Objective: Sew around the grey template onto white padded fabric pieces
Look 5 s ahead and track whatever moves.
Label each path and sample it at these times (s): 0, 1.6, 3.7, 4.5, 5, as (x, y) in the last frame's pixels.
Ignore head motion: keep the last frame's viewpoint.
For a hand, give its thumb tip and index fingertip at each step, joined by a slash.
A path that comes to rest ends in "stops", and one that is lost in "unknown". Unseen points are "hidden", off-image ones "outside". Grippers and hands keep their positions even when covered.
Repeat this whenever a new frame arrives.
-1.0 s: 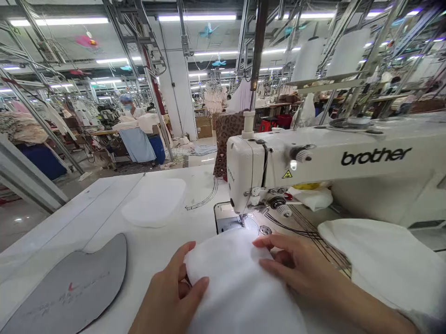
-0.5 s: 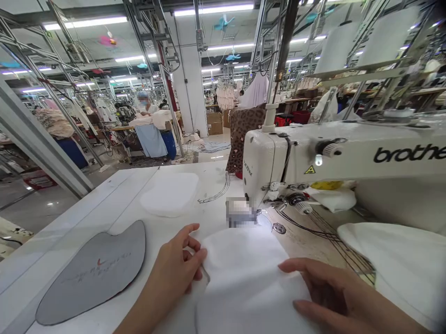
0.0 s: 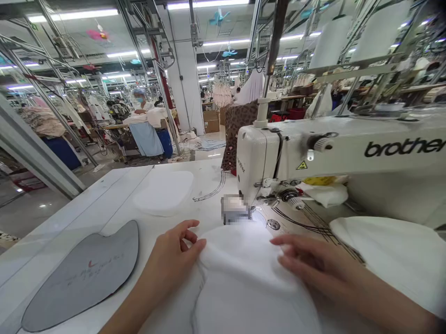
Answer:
white padded fabric piece: (249, 288) (243, 289) (250, 281) (245, 287) (249, 307)
right hand: (277, 258)/(269, 249) (290, 289)/(278, 273) outside unknown

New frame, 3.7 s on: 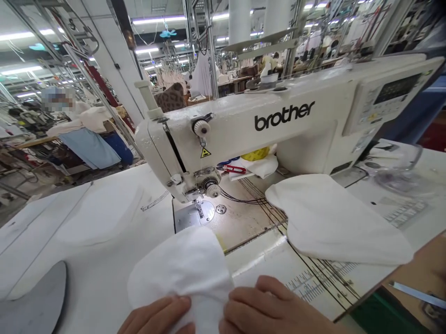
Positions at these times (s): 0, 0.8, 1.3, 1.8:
white padded fabric piece: (188, 283) (187, 289) (189, 310) (176, 313)

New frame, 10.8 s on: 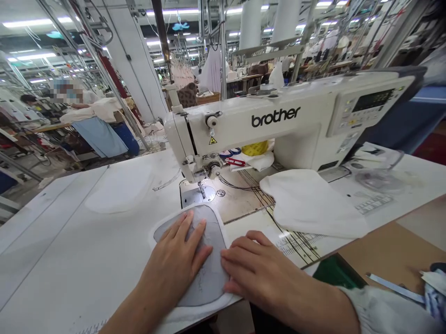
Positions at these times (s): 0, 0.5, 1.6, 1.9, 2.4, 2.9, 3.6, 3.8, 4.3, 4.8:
white padded fabric piece: (192, 260) (188, 216) (184, 208) (183, 209) (180, 202) (178, 201) (175, 203) (174, 203) (170, 202) (167, 205)
grey curved template: (192, 257) (186, 215) (182, 206) (181, 207) (178, 200) (177, 200) (174, 200) (173, 200) (169, 200) (166, 203)
left hand: (208, 245)/(205, 222) (198, 221)/(200, 201) (193, 208)/(195, 193) (192, 208)/(194, 193) (193, 204)/(204, 201) (192, 202)/(201, 202) (193, 202)/(201, 202) (193, 203)/(201, 202) (190, 204)/(201, 200) (190, 204)/(201, 198)
right hand: (222, 289)/(227, 274) (217, 217)/(211, 220) (208, 206)/(207, 212) (209, 208)/(207, 211) (207, 206)/(207, 209) (209, 206)/(206, 203) (210, 209)/(205, 205) (211, 206)/(206, 203) (211, 205)/(207, 204) (213, 208)/(204, 205)

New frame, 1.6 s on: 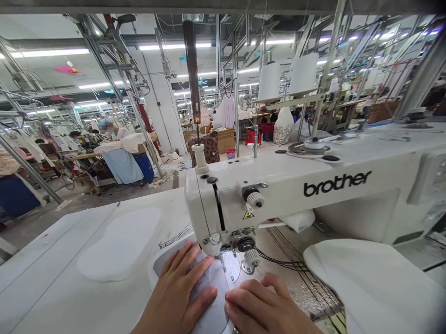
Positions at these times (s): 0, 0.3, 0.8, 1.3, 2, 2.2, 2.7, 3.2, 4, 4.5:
white padded fabric piece: (197, 292) (196, 292) (192, 283) (189, 279) (185, 281) (184, 282) (179, 280) (175, 285) (177, 301) (177, 305)
grey curved template: (194, 288) (193, 288) (190, 280) (188, 276) (184, 276) (183, 277) (178, 276) (173, 280) (175, 292) (175, 299)
left hand: (209, 287)/(212, 258) (207, 285)/(210, 259) (210, 287)/(226, 283) (208, 282)/(221, 282) (210, 282)/(221, 282) (210, 282)/(220, 281) (205, 284)/(221, 277) (205, 281)/(219, 270) (206, 281)/(216, 268) (204, 287)/(218, 274)
right hand: (236, 306)/(232, 311) (236, 307)/(232, 309) (233, 303)/(232, 303) (235, 296)/(229, 290) (235, 300)/(228, 292) (238, 296)/(229, 290) (238, 295)/(231, 292) (240, 300)/(227, 293) (242, 298)/(234, 298) (235, 307)/(235, 307)

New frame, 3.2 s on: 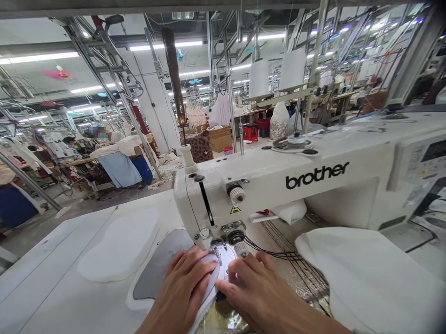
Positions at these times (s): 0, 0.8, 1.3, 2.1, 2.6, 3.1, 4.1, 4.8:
white padded fabric piece: (173, 280) (175, 295) (175, 299) (173, 310) (174, 315) (179, 318) (186, 307) (188, 296)
grey curved template: (171, 276) (173, 287) (173, 293) (170, 306) (171, 312) (175, 314) (181, 304) (184, 292)
left hand: (203, 275)/(216, 265) (204, 275)/(213, 263) (201, 281)/(215, 268) (204, 282)/(215, 266) (204, 281)/(216, 264) (207, 277)/(214, 260) (210, 272)/(213, 256) (206, 284)/(216, 269)
right hand: (235, 291)/(223, 285) (237, 288)/(229, 289) (230, 297)/(230, 297) (229, 304)/(225, 302) (231, 295)/(228, 301) (239, 287)/(233, 298) (239, 294)/(243, 309) (230, 331)/(246, 323)

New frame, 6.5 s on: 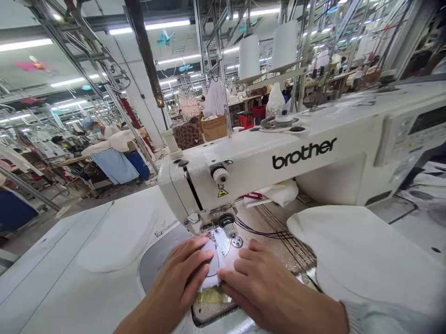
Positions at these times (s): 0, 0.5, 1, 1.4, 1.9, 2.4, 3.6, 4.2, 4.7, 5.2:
white padded fabric piece: (178, 274) (173, 273) (171, 273) (168, 274) (167, 277) (166, 280) (174, 288) (178, 285) (190, 293) (196, 304)
grey curved template: (174, 270) (171, 269) (169, 270) (165, 270) (164, 273) (163, 278) (171, 286) (175, 283) (186, 291) (193, 303)
left hand: (203, 267)/(213, 257) (202, 258)/(212, 249) (203, 260)/(214, 255) (202, 256)/(211, 252) (199, 258)/(212, 250) (197, 256)/(211, 248) (195, 259)/(211, 247) (198, 258)/(211, 246) (202, 262)/(212, 249) (203, 262)/(212, 247)
right hand: (229, 279)/(229, 286) (227, 267)/(226, 273) (228, 267)/(229, 278) (227, 264)/(228, 273) (227, 267)/(228, 278) (225, 267)/(227, 276) (221, 264)/(225, 267) (225, 262)/(231, 272) (224, 273)/(230, 279) (236, 275)/(240, 289)

